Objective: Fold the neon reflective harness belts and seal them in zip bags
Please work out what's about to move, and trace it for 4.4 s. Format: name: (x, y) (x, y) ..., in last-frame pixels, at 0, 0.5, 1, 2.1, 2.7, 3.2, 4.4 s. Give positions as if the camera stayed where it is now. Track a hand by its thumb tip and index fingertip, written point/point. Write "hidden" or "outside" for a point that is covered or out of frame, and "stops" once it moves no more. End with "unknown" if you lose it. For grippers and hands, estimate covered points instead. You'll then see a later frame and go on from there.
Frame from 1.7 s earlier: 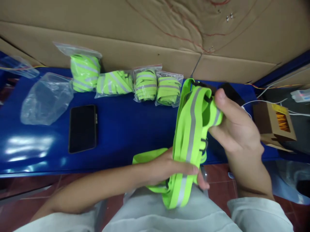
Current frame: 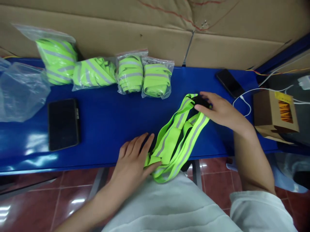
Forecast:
neon green reflective harness belt with black buckles: (175, 139) (184, 127) (178, 124) (170, 118) (160, 113) (156, 114) (166, 117)
left hand: (159, 160)/(153, 137) (172, 145)/(170, 128) (159, 127)/(162, 110) (144, 146)/(146, 138) (110, 142)/(117, 137) (107, 134)/(113, 125) (163, 125)/(167, 116)
right hand: (195, 106)/(198, 93) (190, 88)/(197, 75) (203, 83)/(213, 74) (205, 84)/(213, 75) (208, 84)/(218, 75) stops

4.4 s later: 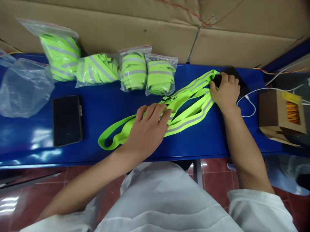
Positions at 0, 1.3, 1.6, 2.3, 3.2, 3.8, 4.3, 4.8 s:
neon green reflective harness belt with black buckles: (169, 116) (166, 117) (162, 117) (156, 113) (148, 119) (146, 121) stops
left hand: (166, 124)/(171, 115) (155, 131)/(161, 127) (212, 148)/(221, 132) (176, 125)/(181, 122) (195, 119)/(198, 100) (194, 128)/(194, 120) (187, 128)/(191, 122) (187, 125)/(192, 124)
right hand: (212, 84)/(222, 74) (209, 87)/(223, 74) (213, 82)/(217, 79) (208, 93)/(214, 82) (216, 96)/(217, 96) (211, 96)/(209, 91) (212, 99)/(207, 94) (211, 102)/(207, 96)

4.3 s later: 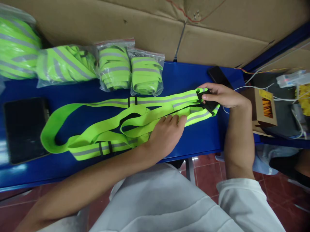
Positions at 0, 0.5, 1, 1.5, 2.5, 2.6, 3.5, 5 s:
left hand: (177, 127)/(181, 122) (177, 125)/(182, 123) (178, 140)/(190, 135) (165, 137)/(171, 121) (160, 131)/(171, 123) (163, 133)/(173, 126) (159, 135)/(170, 125) (175, 105)/(174, 85)
right hand: (200, 98)/(195, 93) (199, 101)/(195, 94) (199, 102)/(194, 96) (201, 101)/(194, 91) (200, 104)/(193, 93) (199, 104)/(193, 93) (200, 98)/(196, 90) (196, 87)/(193, 83)

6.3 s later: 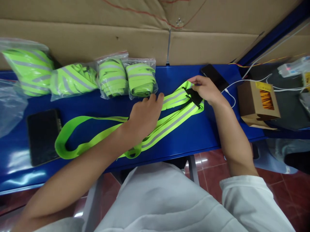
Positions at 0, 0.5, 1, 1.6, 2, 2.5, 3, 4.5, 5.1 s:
neon green reflective harness belt with black buckles: (137, 127) (139, 129) (136, 127) (142, 127) (143, 126) (142, 125) (140, 124) (141, 120) (141, 120)
left hand: (150, 109)/(160, 95) (153, 115)/(153, 105) (147, 110)/(146, 97) (145, 124)/(145, 108) (133, 123)/(132, 112) (121, 133)/(121, 115) (112, 133)/(117, 128) (124, 115)/(130, 110) (119, 126)/(123, 121)
right hand: (192, 89)/(187, 84) (189, 80)/(185, 82) (179, 86)/(177, 77) (164, 109)/(161, 92) (169, 103)/(168, 90) (173, 101)/(175, 99) (177, 101)/(175, 100) (182, 100)/(169, 98) (179, 100)/(171, 100)

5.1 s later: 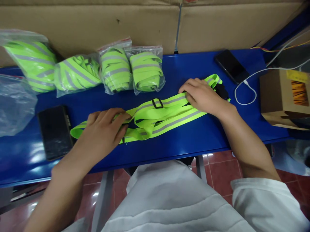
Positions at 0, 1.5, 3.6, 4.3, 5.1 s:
neon green reflective harness belt with black buckles: (148, 117) (152, 121) (132, 119) stops
left hand: (125, 123)/(129, 118) (161, 116)/(164, 93) (209, 108)/(199, 82) (202, 105)/(194, 86) (201, 110)/(187, 90)
right hand: (188, 94)/(179, 94) (181, 93)/(184, 95) unknown

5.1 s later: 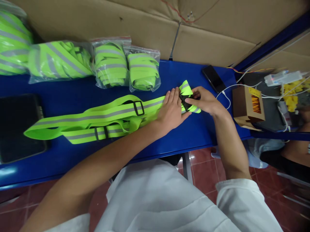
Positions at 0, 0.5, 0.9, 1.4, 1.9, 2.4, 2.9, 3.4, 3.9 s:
neon green reflective harness belt with black buckles: (124, 117) (134, 113) (131, 114) (133, 116) (134, 112) (135, 113) (140, 117) (142, 118) (144, 120)
left hand: (191, 111)/(179, 93) (185, 111)/(175, 91) (182, 112)/(171, 93) (183, 113)/(169, 94) (172, 114)/(166, 97) (171, 116)/(166, 99) (166, 123)/(158, 100) (162, 126)/(156, 100) (158, 128)/(158, 108)
right hand: (184, 100)/(190, 95) (192, 95)/(199, 88) (179, 103)/(178, 102) (178, 102)/(185, 95) (182, 98)/(185, 91) (175, 106)/(177, 95) (173, 107)/(178, 99) (175, 101)/(176, 98) (177, 100)/(178, 95)

